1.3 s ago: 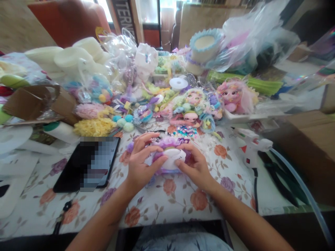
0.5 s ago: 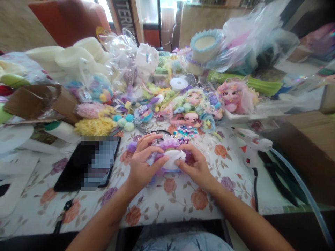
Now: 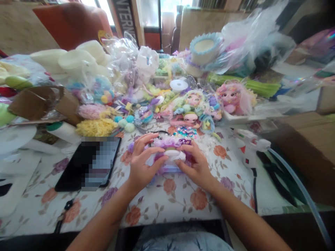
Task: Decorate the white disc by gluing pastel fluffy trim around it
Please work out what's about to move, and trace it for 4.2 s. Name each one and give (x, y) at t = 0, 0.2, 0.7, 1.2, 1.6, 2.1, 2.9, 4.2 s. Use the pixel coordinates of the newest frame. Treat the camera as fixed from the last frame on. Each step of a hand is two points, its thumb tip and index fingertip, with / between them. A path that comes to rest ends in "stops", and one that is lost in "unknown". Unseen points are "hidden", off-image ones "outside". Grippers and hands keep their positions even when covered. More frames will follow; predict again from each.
left hand: (166, 155)/(165, 151) (166, 155)/(168, 151) (163, 156)/(157, 145) (165, 159)/(165, 150) (170, 160)/(164, 153) (169, 159)/(168, 150) (169, 162)/(170, 153) (165, 156)/(165, 149)
right hand: (177, 160)/(176, 151) (177, 160)/(176, 152) (176, 160)/(176, 152) (178, 159)/(178, 151) (178, 160)/(178, 153) (177, 161)/(177, 152) (176, 163)/(175, 155) (175, 149)/(175, 151)

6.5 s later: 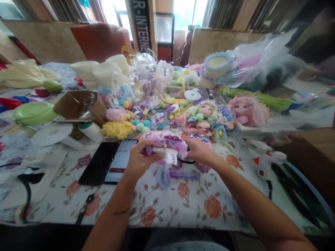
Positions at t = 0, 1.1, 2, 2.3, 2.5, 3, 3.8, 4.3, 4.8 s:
white disc with purple fluffy trim: (165, 150) (170, 156) (176, 160) (177, 156) (177, 155) (177, 157) (175, 155) (175, 154) (177, 157)
black-handled scissors: (184, 159) (197, 158) hidden hidden hidden (213, 155) stops
left hand: (164, 154)/(158, 147) (165, 158)/(158, 147) (172, 166)/(168, 155) (175, 160)/(173, 150) (176, 158)/(175, 146) (176, 151)/(173, 147) (180, 155)/(172, 150) unknown
right hand: (185, 151)/(185, 150) (201, 162)/(201, 161) (185, 158)/(183, 150) (187, 153)/(184, 147) (188, 151)/(184, 147) (184, 153)/(178, 148) (185, 150)/(182, 146) (180, 149)/(181, 145) (183, 150)/(182, 150)

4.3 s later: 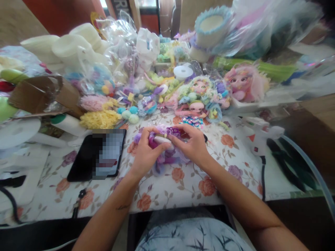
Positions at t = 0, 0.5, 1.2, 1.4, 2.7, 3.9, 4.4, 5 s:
white disc with purple fluffy trim: (164, 141) (166, 144) (172, 145) stops
right hand: (169, 135)/(171, 130) (172, 135)/(172, 136) (176, 136)/(175, 137) (176, 137)/(175, 137) (172, 138)/(172, 141) (175, 140)/(174, 139) (175, 138)/(172, 139) (174, 141)/(172, 136)

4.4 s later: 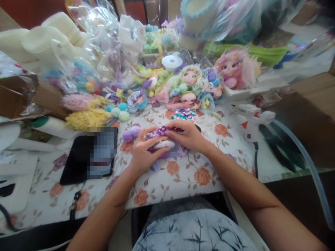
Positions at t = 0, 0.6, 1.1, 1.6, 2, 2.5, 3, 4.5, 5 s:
left hand: (168, 147)/(166, 137) (168, 147)/(165, 132) (169, 143)/(161, 130) (169, 143)/(160, 130) (169, 142)/(155, 133) (167, 141)/(158, 134) (165, 140)/(160, 138) (167, 142)/(160, 138) (167, 143)/(165, 138)
right hand: (166, 132)/(164, 133) (166, 135)/(163, 130) (165, 132)/(161, 127) (163, 133)/(160, 130) (160, 130)/(160, 130) (161, 128)/(168, 131) (160, 127)/(166, 130) (160, 132)/(161, 132) (159, 132)/(160, 132)

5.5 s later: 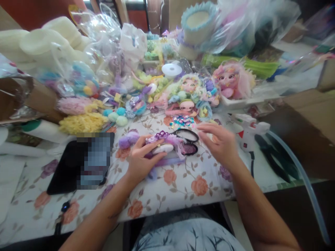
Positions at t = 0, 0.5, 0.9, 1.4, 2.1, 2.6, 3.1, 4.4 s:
white hot glue gun: (251, 128) (252, 129) (235, 150) (200, 157) (196, 157) (200, 156) (200, 156) (248, 128)
right hand: (200, 132)/(196, 130) (237, 136)/(243, 139) (216, 162)/(213, 159) (188, 172)/(191, 176) (186, 171)/(190, 177) (190, 168)/(194, 178) (189, 167)/(191, 175) (211, 155)/(209, 157)

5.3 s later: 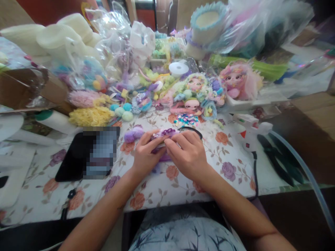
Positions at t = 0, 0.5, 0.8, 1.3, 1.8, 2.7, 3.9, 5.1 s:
black-handled scissors: (190, 132) (190, 132) (190, 132) (190, 132) (190, 132) (203, 143) (196, 152) (199, 149)
right hand: (169, 144)/(165, 144) (170, 138)/(170, 144) (172, 138)/(172, 141) (171, 137)/(174, 141) (177, 131)/(179, 138) (214, 147)/(210, 143) (205, 159)/(199, 149) (210, 154)/(202, 146)

